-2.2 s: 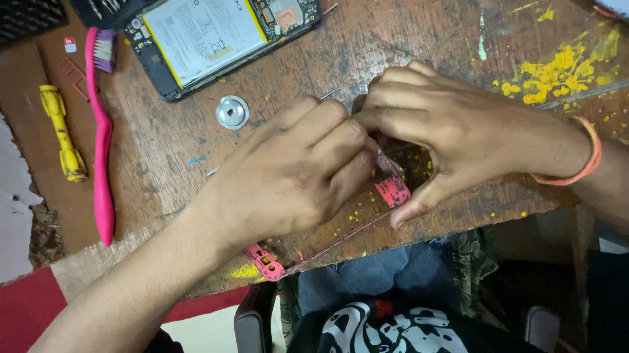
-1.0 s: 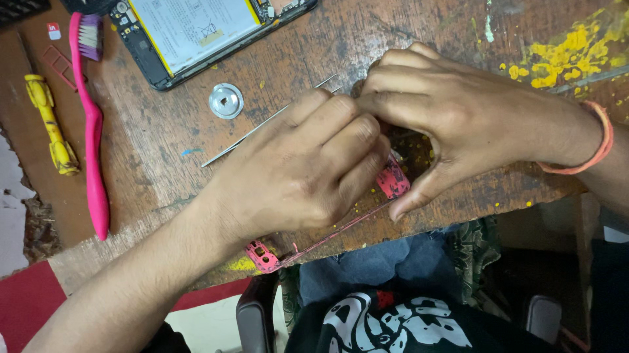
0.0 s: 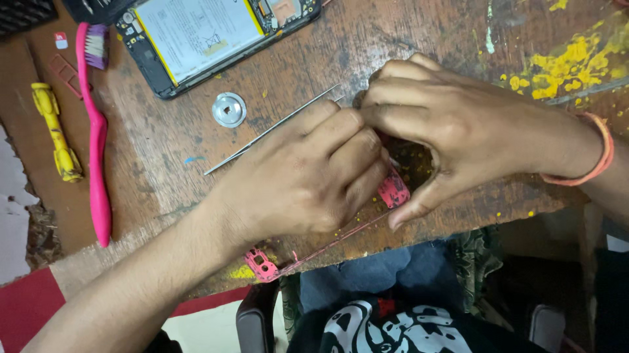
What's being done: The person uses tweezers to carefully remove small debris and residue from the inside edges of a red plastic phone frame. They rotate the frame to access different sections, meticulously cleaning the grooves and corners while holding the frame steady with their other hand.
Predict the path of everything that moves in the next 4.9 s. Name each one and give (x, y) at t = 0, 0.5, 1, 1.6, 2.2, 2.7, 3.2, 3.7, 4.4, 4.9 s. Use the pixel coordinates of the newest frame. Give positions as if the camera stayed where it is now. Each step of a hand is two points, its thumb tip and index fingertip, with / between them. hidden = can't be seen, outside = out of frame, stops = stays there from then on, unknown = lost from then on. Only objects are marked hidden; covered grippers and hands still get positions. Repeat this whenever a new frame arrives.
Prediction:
left hand: (355, 176)/(370, 159) (357, 167)/(372, 140) (357, 181)/(371, 157) (350, 181)/(372, 149) (351, 172)/(359, 159) (347, 183)/(364, 149) (347, 179)/(362, 165) (355, 181)/(372, 152) (353, 177)/(350, 151) (350, 167)/(363, 143)
right hand: (407, 228)/(373, 133) (409, 224)/(361, 128) (405, 222)/(367, 127) (406, 225)/(360, 130) (403, 221)/(372, 130) (406, 225)/(356, 129) (407, 227)/(365, 127) (405, 229)/(358, 129) stops

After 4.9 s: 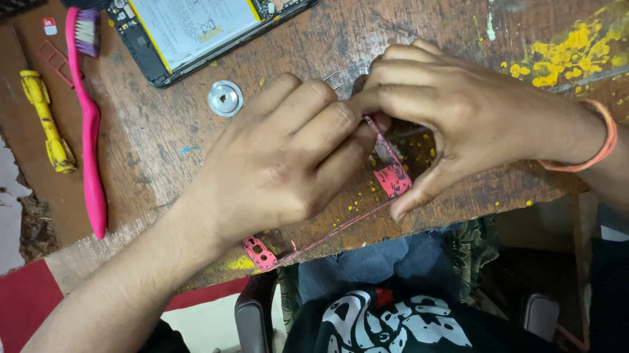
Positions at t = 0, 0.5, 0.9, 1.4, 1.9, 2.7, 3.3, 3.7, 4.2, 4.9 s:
red plastic phone frame: (320, 193) (317, 196) (317, 196) (316, 197) (319, 202) (331, 168) (331, 152) (328, 150) (329, 157) (391, 149)
left hand: (351, 156)/(365, 130) (358, 181)/(364, 161) (366, 171)/(373, 155) (368, 159)/(354, 147) (333, 174)/(343, 148) (341, 114)/(332, 74) (319, 113)/(319, 85) (315, 111)/(314, 83) (321, 116)/(314, 91) (339, 135)/(340, 109)
right hand: (408, 219)/(356, 118) (407, 215)/(364, 117) (407, 215)/(365, 116) (408, 212)/(372, 118) (413, 215)/(363, 121) (399, 96)/(352, 66) (392, 88)/(377, 94) (391, 81)/(375, 90) (385, 88)/(368, 82) (391, 58)/(369, 58)

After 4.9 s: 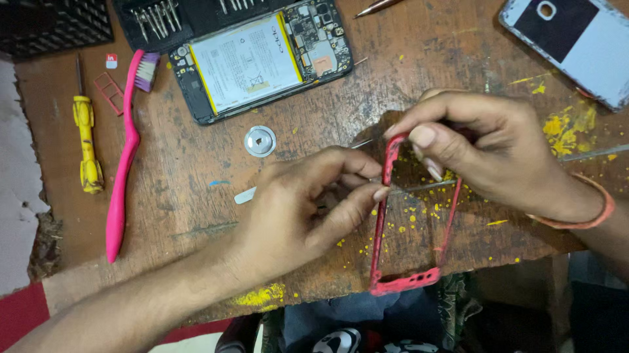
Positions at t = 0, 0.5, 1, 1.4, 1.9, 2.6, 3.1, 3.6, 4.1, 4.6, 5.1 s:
red plastic phone frame: (418, 211) (423, 169) (434, 139) (452, 135) (455, 133) (460, 138) (460, 139) stops
left hand: (377, 196)/(378, 174) (367, 176)/(368, 158) (372, 196)/(378, 188) (371, 178)/(388, 188) (371, 182)/(385, 186) (379, 186)/(382, 176) (375, 184)/(375, 186) (373, 183)/(374, 188) (370, 184)/(376, 185) (372, 184)/(377, 188) (376, 191)/(374, 193)
right hand: (420, 138)/(399, 133) (409, 150)/(413, 114) (393, 175)/(392, 149) (404, 188)/(393, 157) (406, 190)/(404, 169) (400, 200)/(400, 186) (397, 205)/(407, 193) (396, 205)/(406, 190) (390, 205)/(395, 188) (394, 209)/(397, 197) (402, 203)/(412, 192)

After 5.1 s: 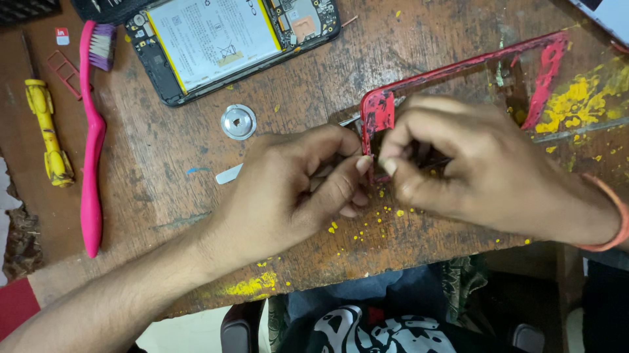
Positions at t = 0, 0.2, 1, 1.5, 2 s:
red plastic phone frame: (460, 108) (463, 108) (489, 75) (474, 82) (474, 81)
left hand: (361, 167)/(361, 169) (361, 170)/(361, 169) (356, 162)/(370, 151) (358, 171)/(369, 165) (351, 163)/(367, 150)
right hand: (391, 179)/(402, 166) (420, 136)/(423, 137) (399, 177)/(398, 151) (396, 173)/(401, 151) (391, 174)/(395, 141)

